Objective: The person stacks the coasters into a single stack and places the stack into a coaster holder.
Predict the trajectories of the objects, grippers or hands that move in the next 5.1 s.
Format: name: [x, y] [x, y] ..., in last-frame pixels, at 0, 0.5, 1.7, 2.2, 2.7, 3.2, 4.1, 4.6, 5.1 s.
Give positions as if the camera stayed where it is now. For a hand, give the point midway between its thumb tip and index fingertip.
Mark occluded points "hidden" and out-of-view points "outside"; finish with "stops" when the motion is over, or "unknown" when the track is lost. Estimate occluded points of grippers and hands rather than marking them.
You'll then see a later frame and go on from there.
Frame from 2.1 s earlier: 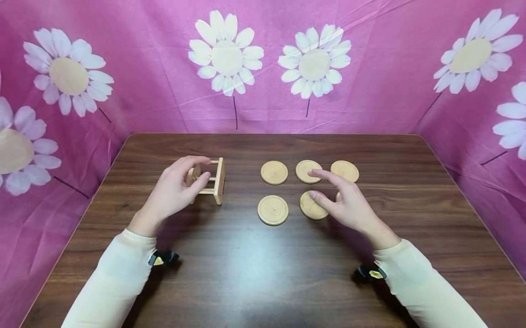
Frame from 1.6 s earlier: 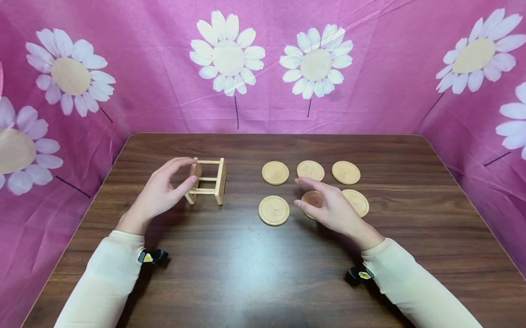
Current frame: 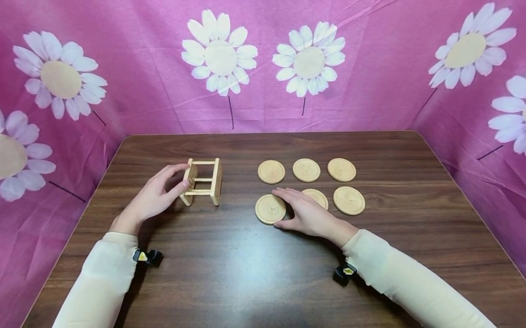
round wooden coaster: [270, 209] [271, 207] [303, 198] [312, 198] [314, 200] stops
right hand: [279, 209] [281, 206] [314, 198] [324, 199] [324, 201] [324, 202] [310, 182] [299, 176] [286, 170]

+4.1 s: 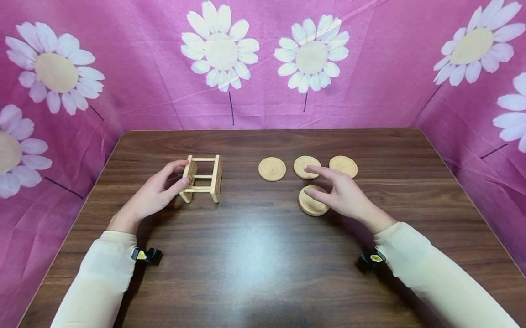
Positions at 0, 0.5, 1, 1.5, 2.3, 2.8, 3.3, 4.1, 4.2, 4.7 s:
round wooden coaster: [272, 169] [272, 169] [272, 169] [272, 169] [272, 169] [274, 167] [281, 166] [296, 167] [299, 169] [310, 178]
right hand: [312, 180] [301, 174] [288, 168] [280, 164] [281, 167] [283, 166] [292, 165] [308, 168] [311, 169] [322, 178]

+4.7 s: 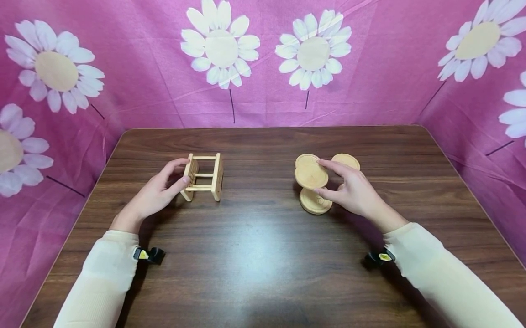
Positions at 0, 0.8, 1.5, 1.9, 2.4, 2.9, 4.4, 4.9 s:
round wooden coaster: [311, 176] [317, 192] [317, 195] stops
right hand: [324, 176] [329, 194] [330, 197] [333, 186] [334, 170] [331, 165] [319, 164] [320, 164]

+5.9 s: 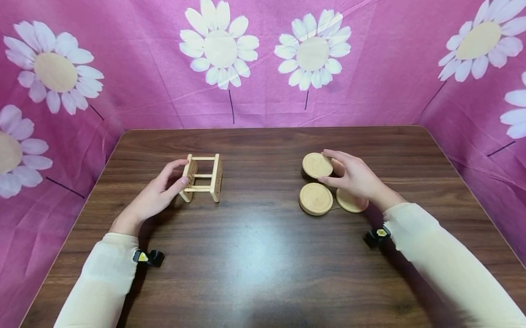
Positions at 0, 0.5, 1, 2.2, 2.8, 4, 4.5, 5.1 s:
round wooden coaster: [317, 166] [322, 171] [325, 180] [318, 194] stops
right hand: [329, 165] [334, 171] [336, 181] [331, 196] [330, 197] [344, 193] [357, 196] [365, 199]

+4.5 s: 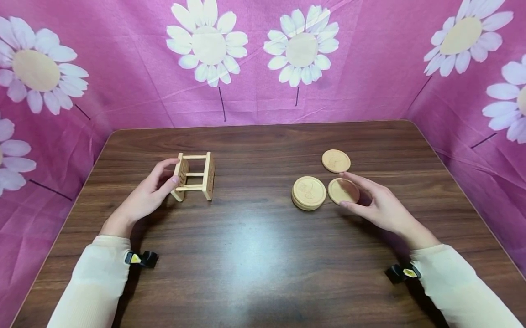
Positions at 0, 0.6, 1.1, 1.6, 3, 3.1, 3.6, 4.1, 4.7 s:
round wooden coaster: [344, 191] [344, 191] [344, 191] [344, 192] [339, 186] [336, 186] [326, 186] [317, 188] [312, 189]
right hand: [348, 190] [355, 193] [356, 194] [357, 193] [352, 188] [350, 188] [339, 188] [329, 189] [323, 190]

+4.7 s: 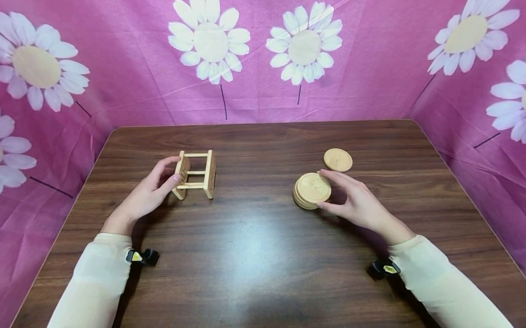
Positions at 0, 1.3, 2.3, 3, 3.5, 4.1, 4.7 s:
right hand: [325, 189] [339, 175] [349, 164] [348, 159] stops

